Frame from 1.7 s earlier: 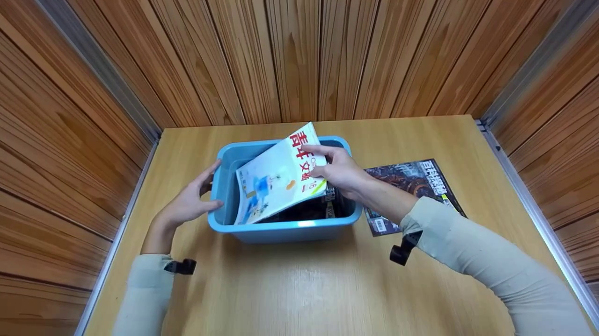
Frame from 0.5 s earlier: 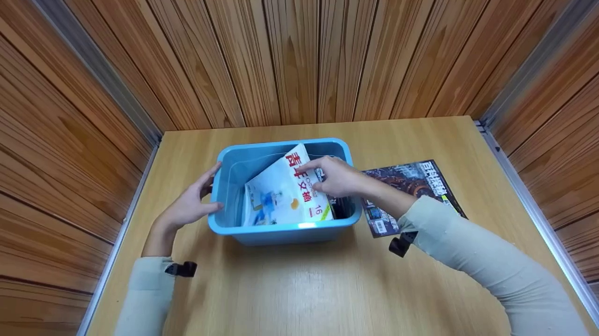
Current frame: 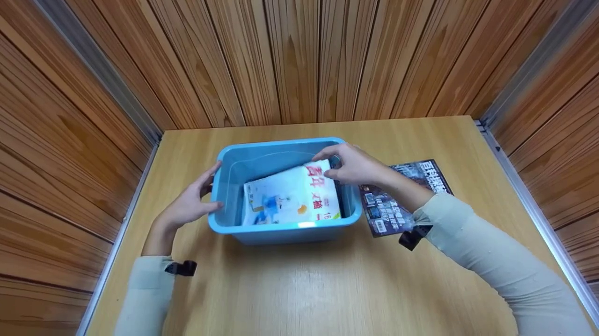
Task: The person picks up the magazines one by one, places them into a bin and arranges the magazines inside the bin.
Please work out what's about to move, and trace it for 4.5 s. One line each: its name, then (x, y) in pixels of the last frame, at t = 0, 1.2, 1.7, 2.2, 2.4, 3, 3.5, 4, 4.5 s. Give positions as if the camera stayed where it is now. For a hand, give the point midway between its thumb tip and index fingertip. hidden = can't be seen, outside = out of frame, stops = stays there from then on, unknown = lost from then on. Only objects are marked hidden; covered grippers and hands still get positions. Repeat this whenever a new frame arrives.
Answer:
right hand: (321, 168) (350, 151) (365, 160) (385, 166) (391, 167) (413, 179) (421, 183) (428, 187) (432, 188)

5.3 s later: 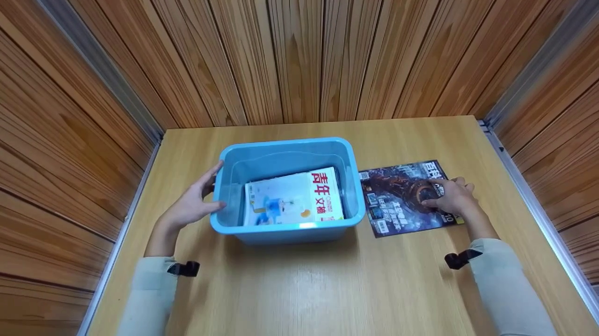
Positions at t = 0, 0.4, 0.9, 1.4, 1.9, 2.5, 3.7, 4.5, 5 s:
dark magazine with sci-fi cover: (410, 197) (409, 197) (408, 196) (409, 195) (409, 195) (409, 190) (415, 169) (428, 142) (430, 146)
left hand: (228, 182) (228, 182) (228, 182) (228, 182) (228, 181) (228, 181) (228, 182) (229, 182) (239, 206)
right hand: (433, 192) (433, 192) (433, 194) (444, 182) (441, 183) (444, 182) (461, 164) (478, 144) (477, 144)

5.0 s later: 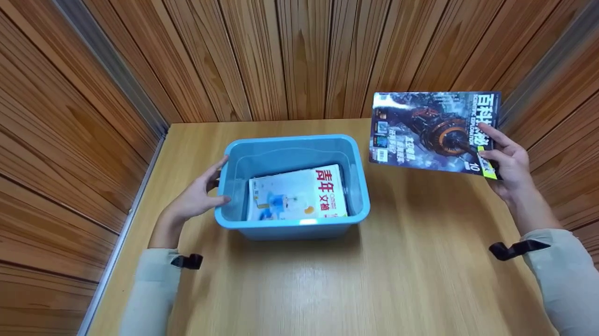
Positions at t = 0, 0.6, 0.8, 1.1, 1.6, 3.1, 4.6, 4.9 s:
dark magazine with sci-fi cover: (433, 132) (433, 132) (432, 132) (430, 131) (428, 131) (365, 142) (357, 161) (356, 162)
left hand: (234, 176) (257, 178) (266, 176) (279, 166) (299, 151) stops
right hand: (484, 137) (482, 135) (481, 136) (480, 136) (478, 137) (409, 142) (386, 156) (383, 159)

